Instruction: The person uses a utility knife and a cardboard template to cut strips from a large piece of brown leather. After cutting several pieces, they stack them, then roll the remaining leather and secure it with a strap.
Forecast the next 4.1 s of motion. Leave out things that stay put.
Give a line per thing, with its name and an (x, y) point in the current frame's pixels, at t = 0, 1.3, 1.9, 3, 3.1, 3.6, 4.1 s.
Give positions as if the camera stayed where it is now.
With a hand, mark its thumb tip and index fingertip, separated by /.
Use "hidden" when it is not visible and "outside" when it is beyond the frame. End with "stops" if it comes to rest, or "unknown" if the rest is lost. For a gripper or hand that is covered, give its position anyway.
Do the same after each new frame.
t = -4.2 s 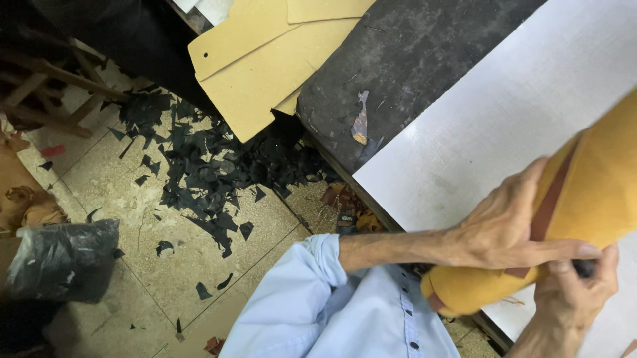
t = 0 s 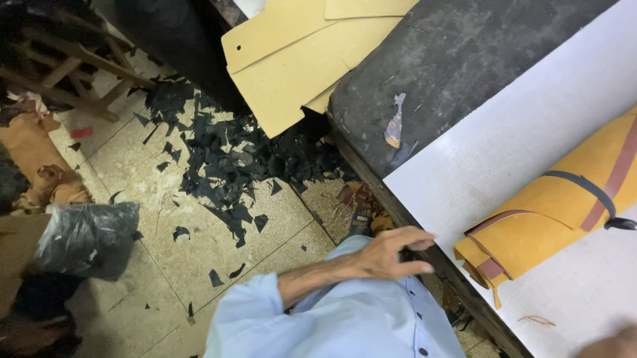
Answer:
rolled yellow-brown leather with black strap: (577, 199) (592, 190) (596, 189) (613, 204) (619, 200) stops
left hand: (424, 268)/(429, 236) (256, 328)/(256, 333) (257, 340)/(255, 345) (380, 261)/(370, 253) (415, 280)/(404, 270) (436, 310)/(412, 294) (422, 310)/(413, 292)

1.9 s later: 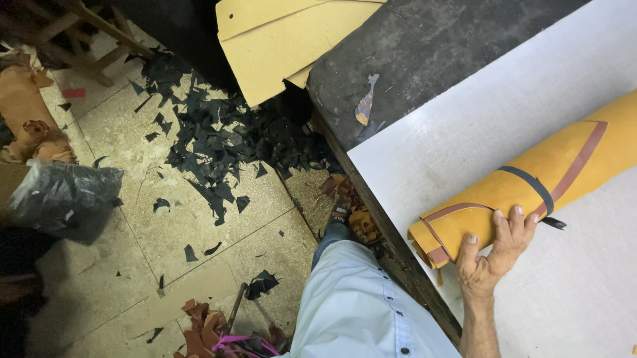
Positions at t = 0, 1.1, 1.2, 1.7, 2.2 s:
rolled yellow-brown leather with black strap: (538, 182) (546, 193) (551, 190) stops
left hand: (218, 308)/(217, 314) (346, 244)/(339, 237) (376, 266)/(369, 256) (392, 296)/(374, 281) (380, 295)/(374, 279)
right hand: (474, 233)/(497, 215) (452, 250)/(492, 237) (450, 264)/(491, 255) (491, 339)/(519, 345) (479, 337)/(531, 351)

